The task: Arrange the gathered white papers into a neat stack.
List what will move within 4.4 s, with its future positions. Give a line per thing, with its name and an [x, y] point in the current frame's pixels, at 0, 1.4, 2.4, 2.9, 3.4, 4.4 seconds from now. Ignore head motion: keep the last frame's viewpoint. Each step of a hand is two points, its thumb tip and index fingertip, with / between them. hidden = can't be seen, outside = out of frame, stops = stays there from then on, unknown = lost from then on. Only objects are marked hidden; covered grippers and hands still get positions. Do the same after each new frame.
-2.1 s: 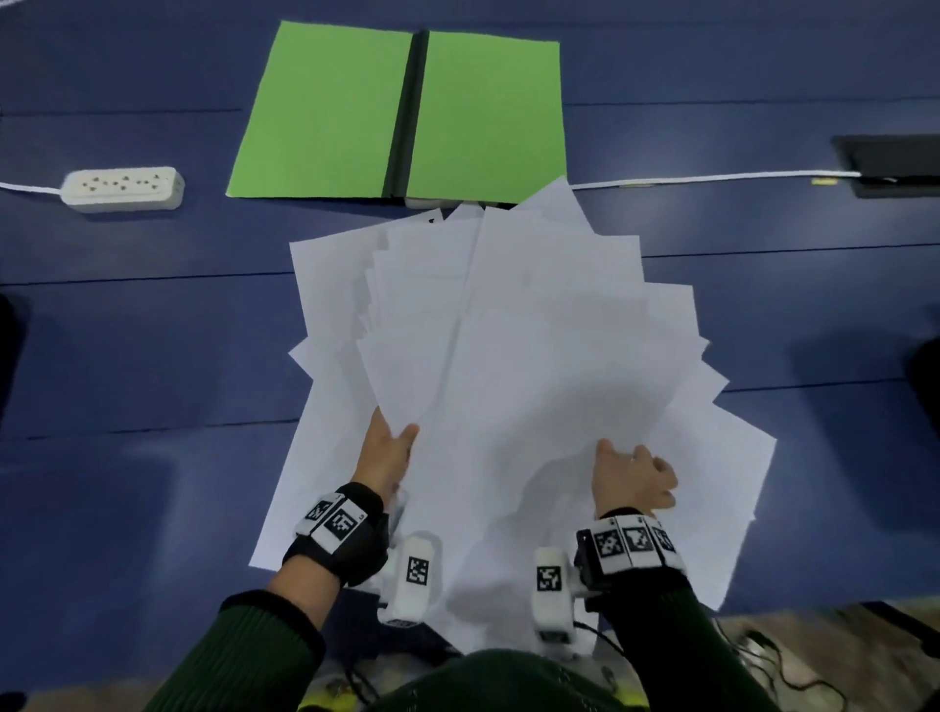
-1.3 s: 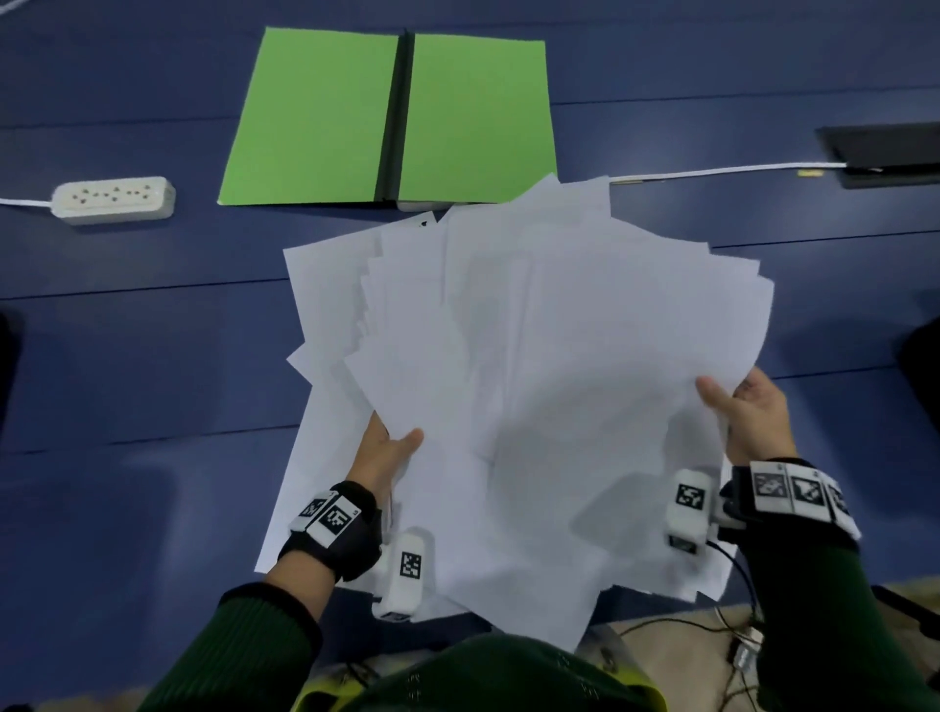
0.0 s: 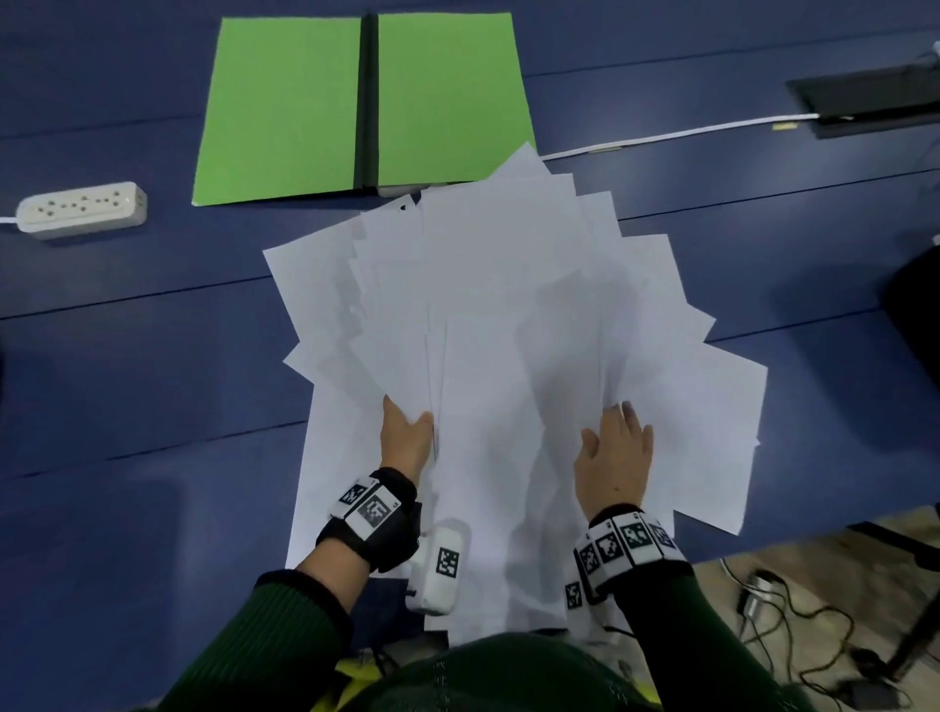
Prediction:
stack of white papers: [499, 393] [482, 364] [497, 367] [489, 375] [489, 374] [507, 378]
left hand: [428, 416]/[397, 392] [425, 430]/[410, 396] [434, 418]/[420, 391] [408, 408]/[405, 395] [400, 400]/[388, 386] [354, 359]/[408, 367]
right hand: [594, 433]/[606, 411] [554, 284]/[571, 266] [610, 319]/[643, 300] [583, 330]/[590, 331] [627, 271]/[624, 298] [678, 191]/[666, 211]

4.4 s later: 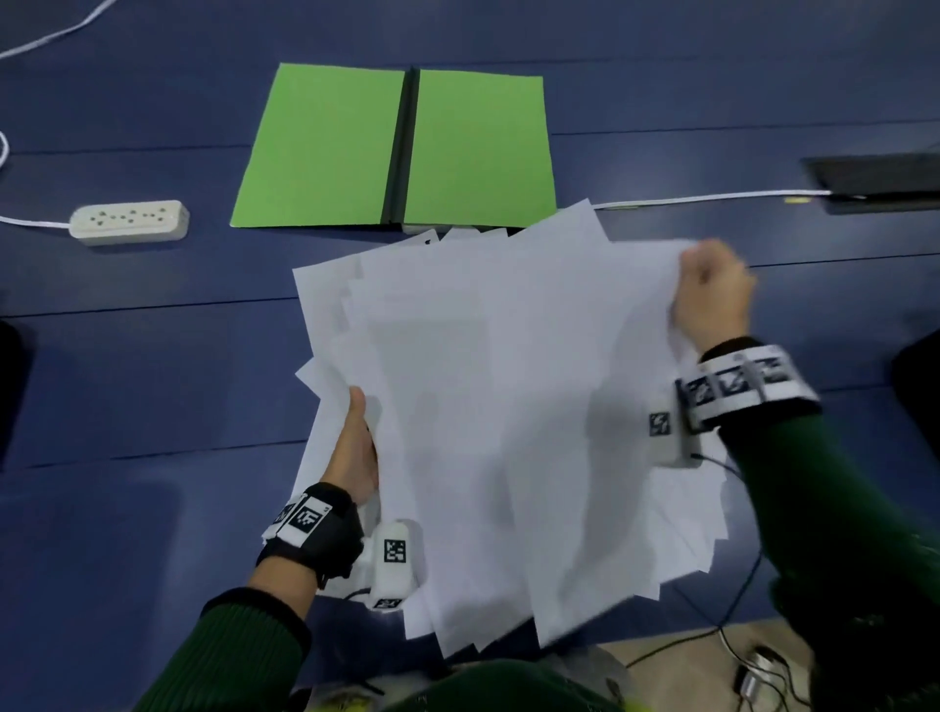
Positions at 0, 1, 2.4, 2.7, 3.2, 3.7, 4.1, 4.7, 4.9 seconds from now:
stack of white papers: [507, 418] [500, 405] [502, 422] [495, 429] [492, 426] [487, 427] [484, 427] [466, 410] [467, 415]
left hand: [361, 385]/[412, 398] [411, 443]/[417, 431] [402, 446]/[402, 418] [394, 440]/[397, 418] [390, 427]/[404, 419] [405, 446]/[391, 415] [409, 417]/[405, 413] [399, 464]/[404, 439] [394, 456]/[397, 431]
right hand: [685, 256]/[673, 273] [625, 386]/[659, 385] [799, 202]/[804, 192] [738, 102]/[724, 111] [464, 260]/[464, 244] [497, 307]/[514, 273] [544, 408]/[553, 386] [558, 350]/[580, 336] [600, 328]/[611, 331]

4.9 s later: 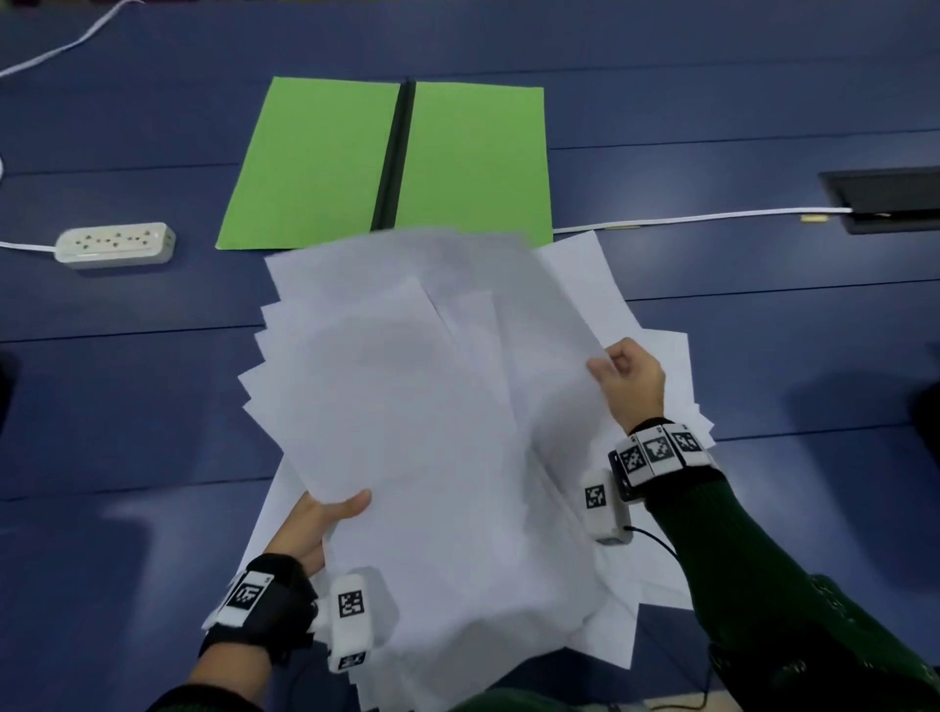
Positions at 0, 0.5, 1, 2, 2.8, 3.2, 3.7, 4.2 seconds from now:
stack of white papers: [448, 455] [446, 461] [457, 459] [383, 490] [386, 494] [390, 457] [398, 454] [319, 478]
left hand: [372, 497]/[376, 469] [368, 484]/[369, 468] [303, 434]/[369, 443] [250, 538]/[242, 552] [247, 538]/[241, 537] [259, 499]/[259, 473] [278, 476]/[279, 461] [117, 523]/[127, 521]
right hand: [593, 363]/[602, 369] [615, 302]/[632, 289] [576, 364]/[567, 348] [562, 450]/[620, 402] [563, 382]/[617, 353] [556, 442]/[595, 389] [572, 433]/[592, 403] [682, 467]/[706, 465]

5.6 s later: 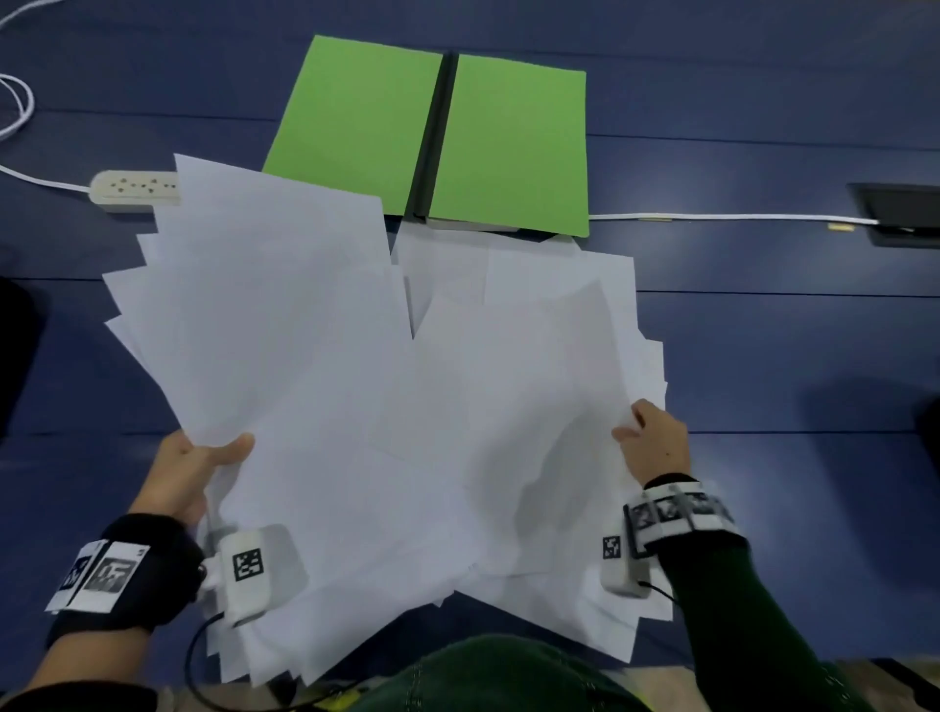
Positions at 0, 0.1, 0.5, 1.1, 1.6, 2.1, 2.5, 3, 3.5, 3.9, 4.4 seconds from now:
stack of white papers: [397, 426] [399, 426] [403, 399] [392, 408] [387, 434] [421, 433] [414, 441] [408, 419] [406, 443] [446, 416] [417, 435]
left hand: [254, 437]/[248, 415] [249, 437]/[242, 416] [260, 423]/[262, 403] [253, 408]/[238, 412] [201, 419]/[189, 401] [274, 435]/[271, 415] [257, 433]/[252, 414] [248, 431]/[244, 409] [208, 439]/[204, 419] [222, 402]/[223, 381] [221, 403]/[216, 383]
right hand: [619, 430]/[630, 430] [635, 401]/[643, 405] [544, 380]/[552, 352] [564, 437]/[592, 404] [662, 479]/[684, 483] [620, 420]/[639, 421] [608, 431]/[634, 432] [584, 403]/[604, 400] [663, 429]/[663, 432] [780, 355]/[821, 355] [598, 444]/[599, 415]

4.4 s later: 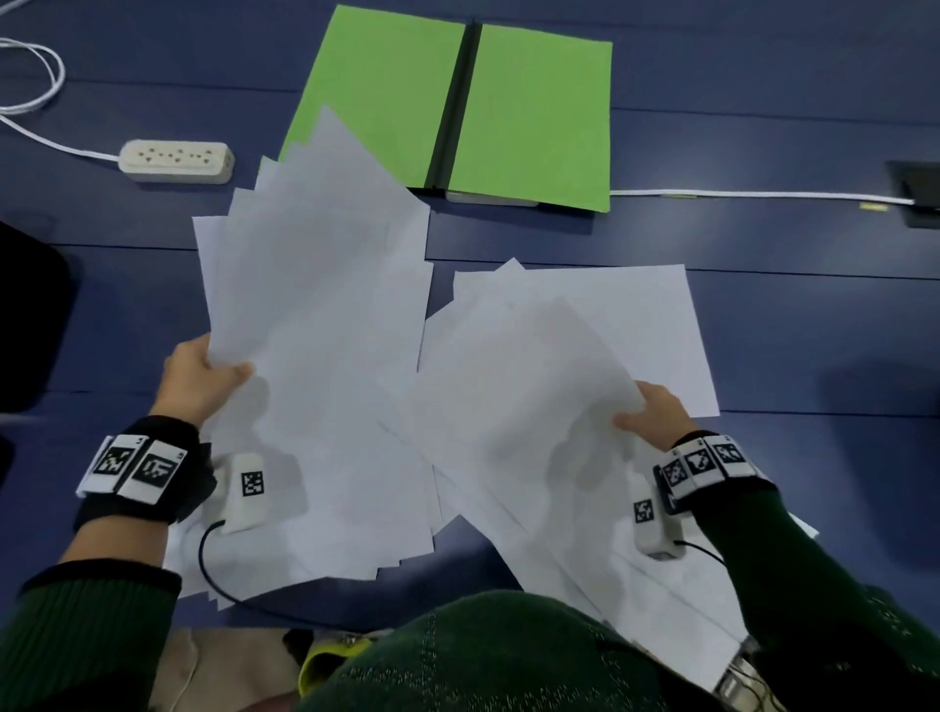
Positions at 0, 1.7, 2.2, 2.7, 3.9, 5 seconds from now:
stack of white papers: [433, 404] [305, 379] [251, 386] [341, 385] [425, 409] [504, 369]
left hand: [245, 366]/[241, 347] [182, 390]/[164, 392] unknown
right hand: [611, 419]/[613, 391] [445, 355]/[426, 360] [488, 284]/[498, 262] [568, 327]/[579, 324] [600, 403]/[615, 396] [634, 295]/[646, 272]

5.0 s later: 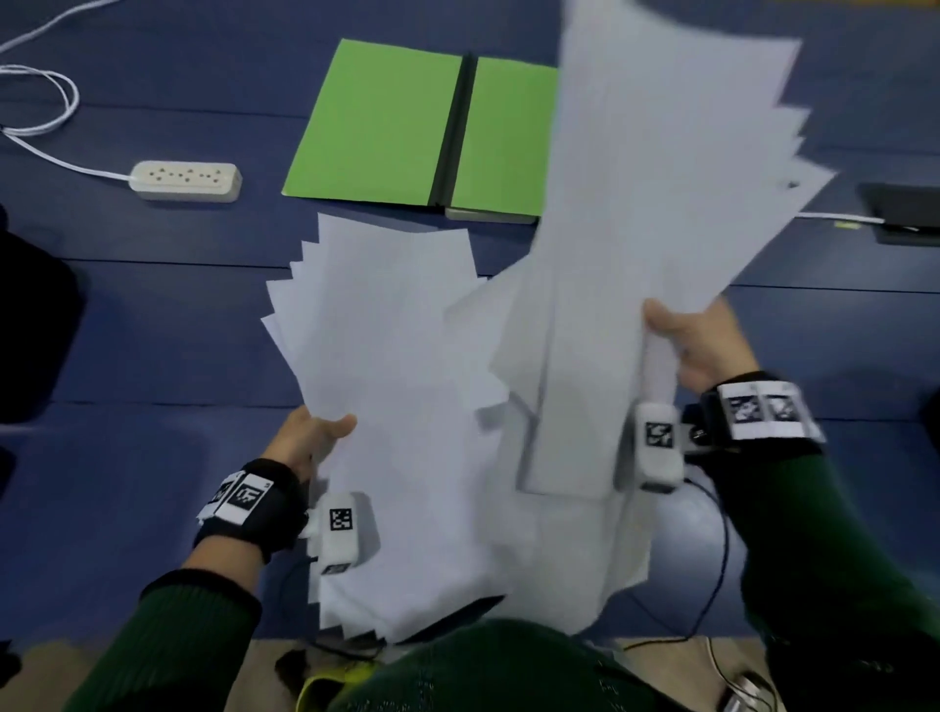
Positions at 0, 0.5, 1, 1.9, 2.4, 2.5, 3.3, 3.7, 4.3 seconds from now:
stack of white papers: [507, 374] [465, 357] [460, 366] [433, 397] [527, 85] [551, 30] [581, 80] outside [599, 46]
left hand: [354, 422]/[350, 404] [357, 424]/[362, 412] [353, 423]/[365, 417] [384, 391]/[376, 354] [422, 208]/[418, 157] [442, 168]/[440, 123] [467, 152]/[472, 118] [501, 123]/[488, 81] [464, 42]/[408, 11]
right hand: [630, 299]/[640, 281] [543, 311]/[535, 277] [549, 329]/[556, 299] [492, 364]/[535, 333] [613, 202]/[610, 186] [645, 155]/[659, 137] [641, 181]/[643, 170] [656, 137]/[674, 115] [678, 161]/[669, 141]

